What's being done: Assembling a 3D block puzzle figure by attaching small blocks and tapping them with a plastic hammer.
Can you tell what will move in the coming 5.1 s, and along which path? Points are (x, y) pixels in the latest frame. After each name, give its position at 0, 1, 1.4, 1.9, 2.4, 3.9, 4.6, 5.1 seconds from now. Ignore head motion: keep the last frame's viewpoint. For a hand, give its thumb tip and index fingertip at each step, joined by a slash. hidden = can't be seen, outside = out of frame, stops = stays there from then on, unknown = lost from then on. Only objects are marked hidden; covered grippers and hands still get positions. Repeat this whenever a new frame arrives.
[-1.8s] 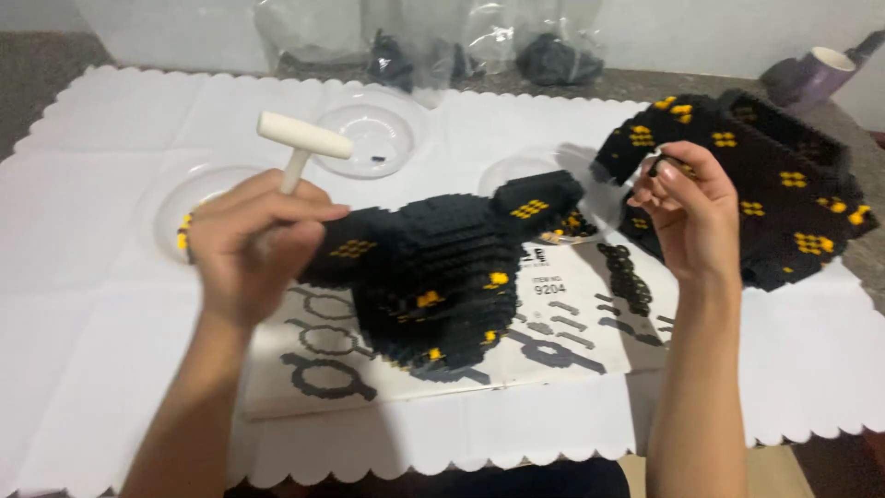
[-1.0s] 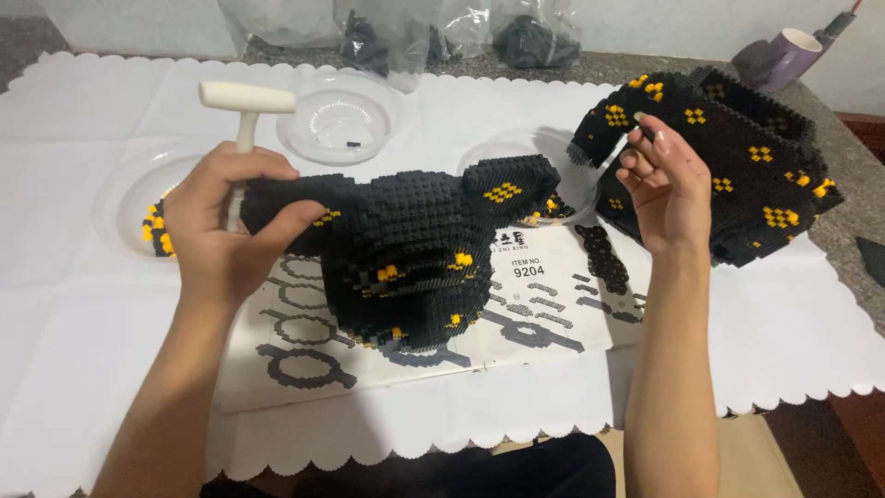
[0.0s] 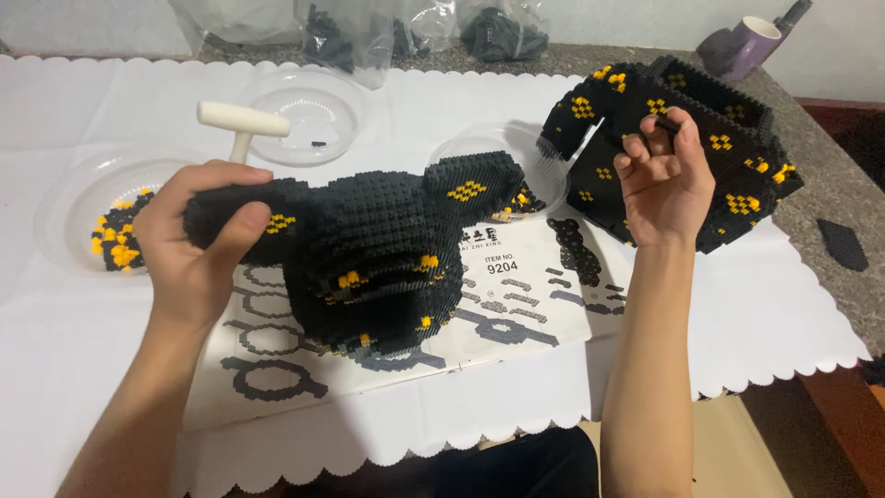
white plastic hammer: (242, 127) (222, 135) (230, 136) (233, 135) (230, 144) (278, 263) stops
black and yellow block bear head: (373, 257) (316, 270) (311, 267) (312, 265) (306, 270) (305, 279) stops
left hand: (258, 202)/(256, 184) (257, 214)/(240, 186) (263, 208)/(246, 184) (261, 208)/(244, 184) (264, 212)/(239, 190) (300, 285)/(245, 284) stops
right hand: (682, 130)/(673, 118) (263, 190)/(252, 172) (282, 202)/(263, 185) (281, 201)/(262, 165) (275, 215)/(266, 171) (264, 294)/(263, 285) (252, 301)/(245, 295) (256, 304)/(243, 294)

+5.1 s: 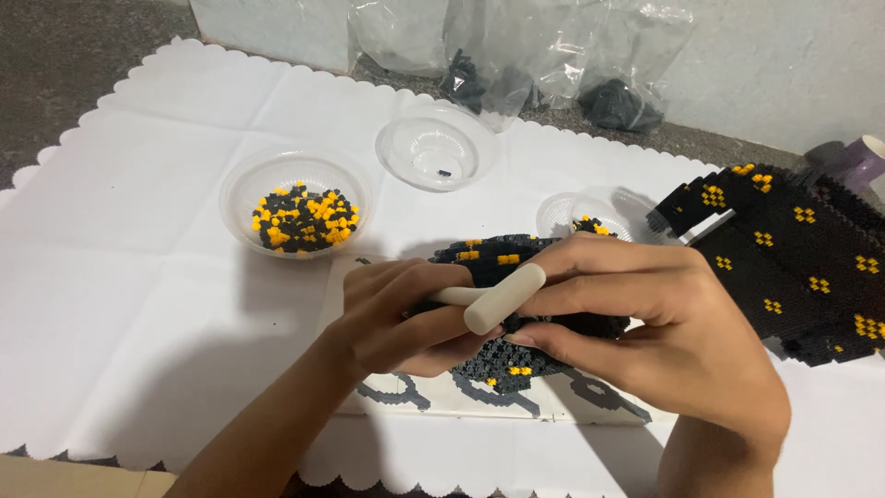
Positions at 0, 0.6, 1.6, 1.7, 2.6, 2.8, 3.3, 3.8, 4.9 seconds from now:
white plastic hammer: (495, 297) (491, 297) (497, 305) (496, 305) (431, 131) (468, 168) (466, 186) (486, 160) (506, 177)
black and yellow block bear head: (514, 315) (515, 312) (515, 315) (516, 314) (498, 282) (504, 286) (519, 290) (525, 298) (508, 286)
left hand: (497, 319)/(478, 312) (497, 320)/(475, 309) (492, 327)/(476, 318) (495, 323)/(476, 317) (380, 188)/(415, 173) (433, 183)/(423, 133) (431, 215)/(446, 181) (442, 188)/(389, 234) (470, 189)/(475, 180)
right hand: (518, 334)/(505, 322) (512, 340)/(524, 308) (516, 340)/(509, 326) (515, 341)/(509, 327) (469, 232)/(463, 162) (469, 235)/(471, 158) (471, 245)/(478, 137) (507, 240)/(552, 152) (651, 241)/(590, 227)

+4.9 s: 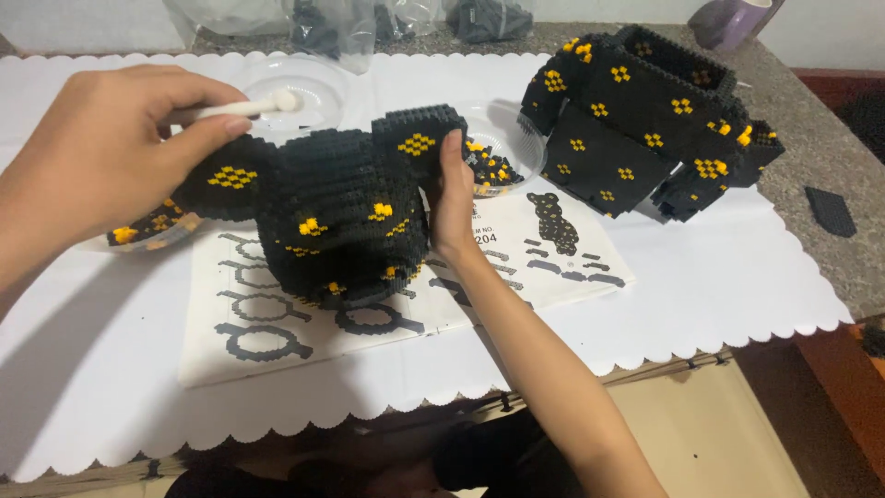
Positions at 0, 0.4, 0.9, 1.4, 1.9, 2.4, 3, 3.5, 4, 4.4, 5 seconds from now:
white plastic hammer: (274, 104) (280, 103) (202, 105) (203, 80) (201, 105) (149, 66) (166, 117) (131, 30) (210, 111) (227, 105) (176, 101)
left hand: (232, 124)/(245, 115) (235, 119)/(251, 113) (144, 126)/(175, 91) (131, 115)/(137, 134) (132, 137)/(188, 101) (92, 129)/(132, 83) (107, 162)/(148, 116) (96, 98)/(122, 30) (169, 160)/(208, 115) (179, 148)/(222, 110) (186, 144)/(172, 115)
right hand: (456, 135)/(410, 139) (455, 135)/(416, 155) (459, 135)/(417, 124) (461, 135)/(414, 115) (463, 137)/(417, 114) (462, 139)/(420, 114) (463, 138)/(421, 113) (462, 135)/(411, 112) (460, 134)/(412, 112) (502, 136)/(435, 100) (486, 165)/(489, 132)

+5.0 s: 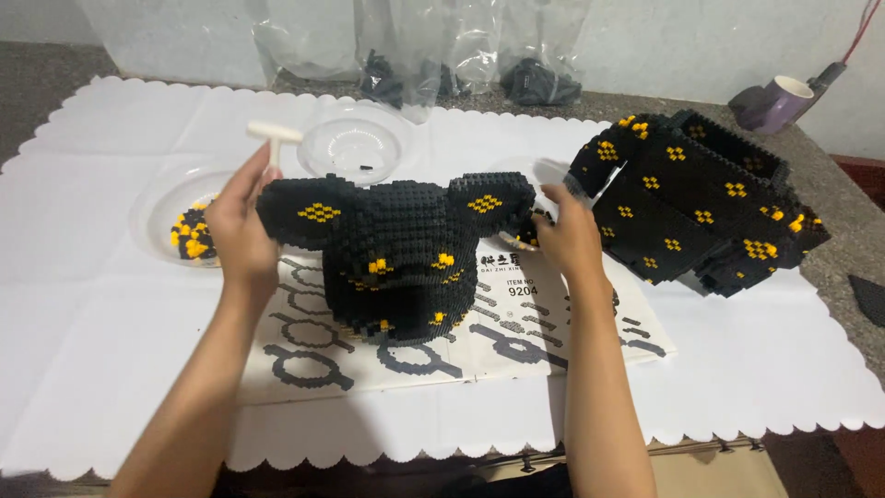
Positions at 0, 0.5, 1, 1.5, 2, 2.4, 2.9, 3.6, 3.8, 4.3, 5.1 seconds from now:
white plastic hammer: (275, 138) (281, 151) (283, 154) (274, 150) (272, 152) (268, 150) (265, 148) (257, 145) (256, 146) (256, 149) (250, 150)
small black block: hidden hidden hidden hidden hidden hidden hidden (576, 163) (626, 152) (761, 203) (726, 202)
left hand: (277, 177)/(268, 149) (280, 182)/(276, 156) (278, 185)/(273, 157) (271, 186)/(265, 159) (272, 189)/(267, 161) (267, 185)/(265, 159) (261, 183)/(265, 160) (258, 183)/(267, 163) (259, 185)/(257, 172) (269, 189)/(271, 185) (251, 181)/(269, 196)
right hand: (534, 220)/(541, 189) (533, 241)/(548, 189) (546, 223)/(541, 193) (543, 233)/(536, 212) (549, 216)/(553, 205) (542, 201)/(538, 191) (543, 196)/(542, 184) (574, 172)/(581, 159) (626, 165)/(636, 146) (769, 212)/(772, 196) (735, 211)/(734, 187)

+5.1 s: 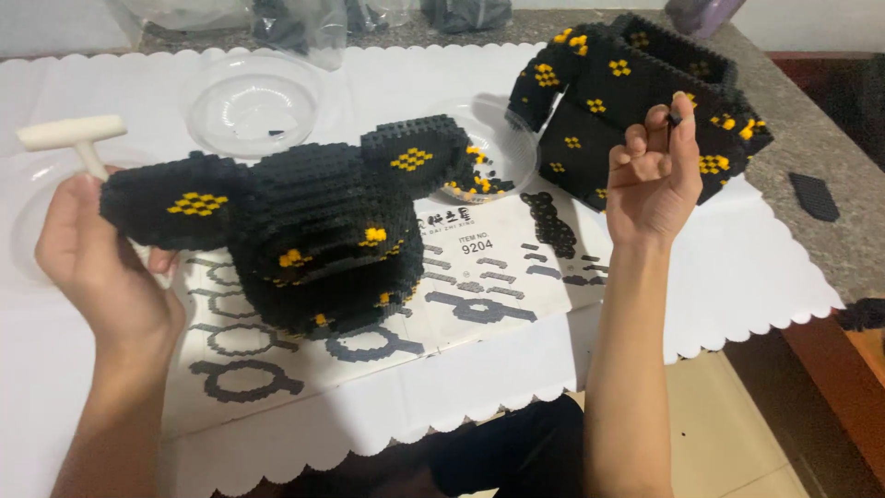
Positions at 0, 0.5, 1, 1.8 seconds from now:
white plastic hammer: (76, 140) (46, 147) (72, 117) (39, 290)
black and yellow block bear head: (324, 238) (316, 239) (268, 242) (202, 268)
small black block: (673, 119) (606, 122) hidden hidden
left hand: (92, 182)/(128, 197) (156, 211)/(128, 174) (198, 188)/(184, 156) (191, 252)/(151, 211)
right hand: (684, 128)/(681, 101) (618, 135)/(607, 114) (198, 157)/(184, 127) (190, 251)/(178, 217)

